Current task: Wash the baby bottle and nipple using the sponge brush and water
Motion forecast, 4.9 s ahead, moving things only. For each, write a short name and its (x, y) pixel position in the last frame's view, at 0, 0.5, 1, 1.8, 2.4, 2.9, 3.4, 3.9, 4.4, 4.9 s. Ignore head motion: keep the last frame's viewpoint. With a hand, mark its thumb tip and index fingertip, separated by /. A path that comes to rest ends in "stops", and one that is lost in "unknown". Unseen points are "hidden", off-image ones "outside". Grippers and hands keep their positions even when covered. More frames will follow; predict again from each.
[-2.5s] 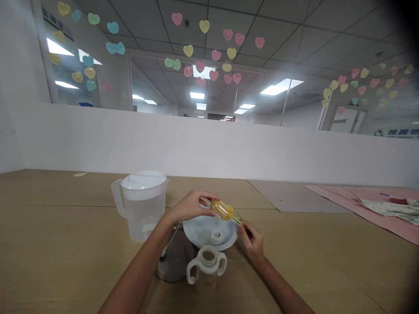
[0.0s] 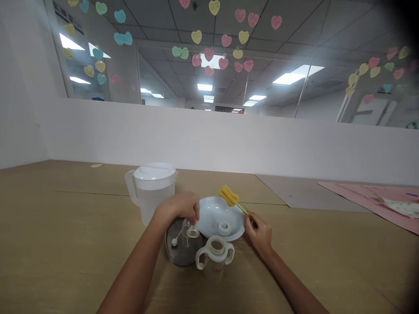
white bottle collar ring: (225, 229) (225, 229) (224, 228) (224, 198) (208, 197) (189, 223) (188, 229) (187, 235) stops
left hand: (196, 222)/(199, 220) (188, 228)/(190, 224) (223, 225)/(222, 223) (224, 196)/(222, 198) (208, 197)/(205, 199) (191, 227)/(190, 221) unknown

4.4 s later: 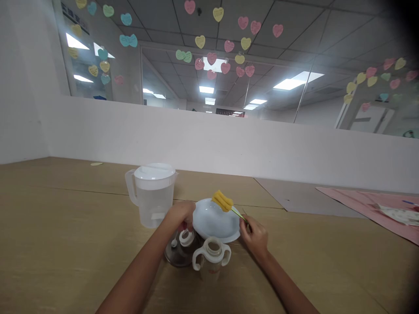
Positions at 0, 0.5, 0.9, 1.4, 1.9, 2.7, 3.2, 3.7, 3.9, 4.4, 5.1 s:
yellow sponge brush: (232, 208) (232, 209) (231, 208) (231, 209) (230, 210) (231, 209) (231, 209) (242, 201) (244, 202) (243, 203) (228, 212)
baby bottle with white handles: (211, 258) (211, 258) (211, 258) (211, 258) (211, 258) (211, 258) (211, 262) (234, 242) (225, 201) (211, 194) (205, 197)
left hand: (190, 234)/(190, 229) (190, 234)/(187, 231) (190, 240)/(188, 234) (189, 239)/(188, 230) (188, 238)/(189, 229) (188, 240)/(189, 234) (225, 263)/(227, 238) (236, 233)/(236, 215) (223, 190)/(222, 188) (214, 200)/(216, 180) (216, 204)/(225, 203)
right hand: (243, 221)/(240, 219) (243, 221)/(240, 219) (242, 221)/(240, 219) (242, 221)/(240, 219) (242, 221)/(240, 219) (242, 221)/(240, 219) (243, 221)/(240, 219) (248, 216)/(245, 216) (249, 215)/(247, 215) (248, 219)/(246, 215) (242, 221)/(240, 216)

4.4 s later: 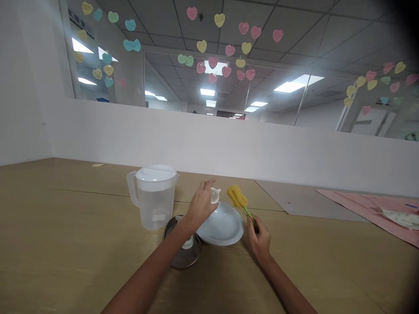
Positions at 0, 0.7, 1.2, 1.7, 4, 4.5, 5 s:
yellow sponge brush: (244, 206) (229, 214) (233, 223) (227, 215) (252, 215) stops
baby bottle with white handles: (212, 196) (206, 199) (211, 212) (203, 207) (236, 259) stops
left hand: (215, 202)/(216, 182) (216, 206)/(226, 205) (222, 219)/(233, 216) (213, 211)/(225, 207) unknown
right hand: (249, 221)/(246, 217) (243, 223)/(241, 219) (238, 226)/(236, 222) (241, 224)/(239, 220) (250, 226)/(248, 229) (255, 225)/(251, 223) (255, 224)/(251, 222)

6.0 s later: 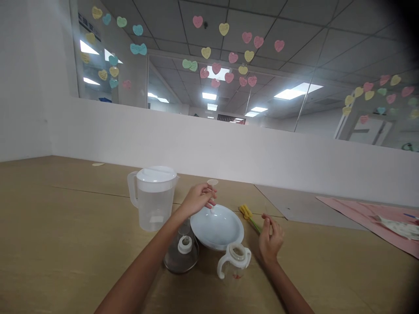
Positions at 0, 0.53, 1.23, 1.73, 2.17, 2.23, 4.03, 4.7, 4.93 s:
clear nipple with weighted straw: (212, 184) (225, 203) (229, 212) (230, 213) (231, 211) (232, 212) (234, 215) (236, 217) (237, 219)
thin wire straw brush: (270, 216) (261, 219) (250, 222) (250, 221) (250, 220) (250, 220) (251, 221) (248, 223) (247, 224)
left hand: (214, 192)/(217, 193) (219, 200)/(220, 204) (224, 207)/(225, 210) (224, 208)/(225, 212) (224, 209)/(225, 214) (225, 208)/(225, 213) (225, 213)/(225, 217) (228, 212)/(224, 220) (230, 217)/(225, 223)

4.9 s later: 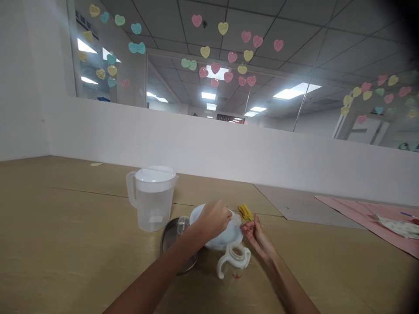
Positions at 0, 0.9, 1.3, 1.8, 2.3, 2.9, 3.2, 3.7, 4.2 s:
clear nipple with weighted straw: (236, 219) (226, 217) (234, 218) (241, 229) (243, 229) (234, 223) (229, 219) (225, 215) (223, 196)
thin wire straw brush: (247, 223) (242, 221) (250, 222) (248, 225) (250, 226) (247, 226) (252, 225) (254, 224) (264, 222)
left hand: (229, 216)/(225, 223) (221, 211)/(217, 219) (225, 219)/(227, 220) (234, 230)/(234, 229) (236, 229)/(232, 233) (227, 222)/(219, 230) (223, 218)/(217, 227) (222, 213)/(216, 220) (220, 196)/(218, 202)
right hand: (254, 213)/(249, 225) (248, 216)/(244, 223) (249, 223)/(250, 238) (249, 226)/(247, 239) (249, 229)/(246, 235) (249, 227)/(246, 232) (252, 226)/(248, 231) (254, 225)/(251, 232) (265, 219)/(258, 229)

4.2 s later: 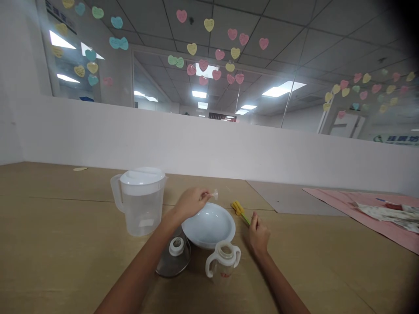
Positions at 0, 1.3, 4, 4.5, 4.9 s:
white bottle collar ring: (177, 246) (177, 246) hidden (218, 218) (227, 220)
clear nipple with weighted straw: (214, 194) (231, 203) (225, 251) stops
left hand: (210, 195)/(209, 201) (231, 209)/(234, 217) unknown
right hand: (255, 215)/(249, 225) (249, 216)/(244, 222) (241, 220)/(241, 228) (236, 220)/(233, 209) (232, 224)/(229, 218)

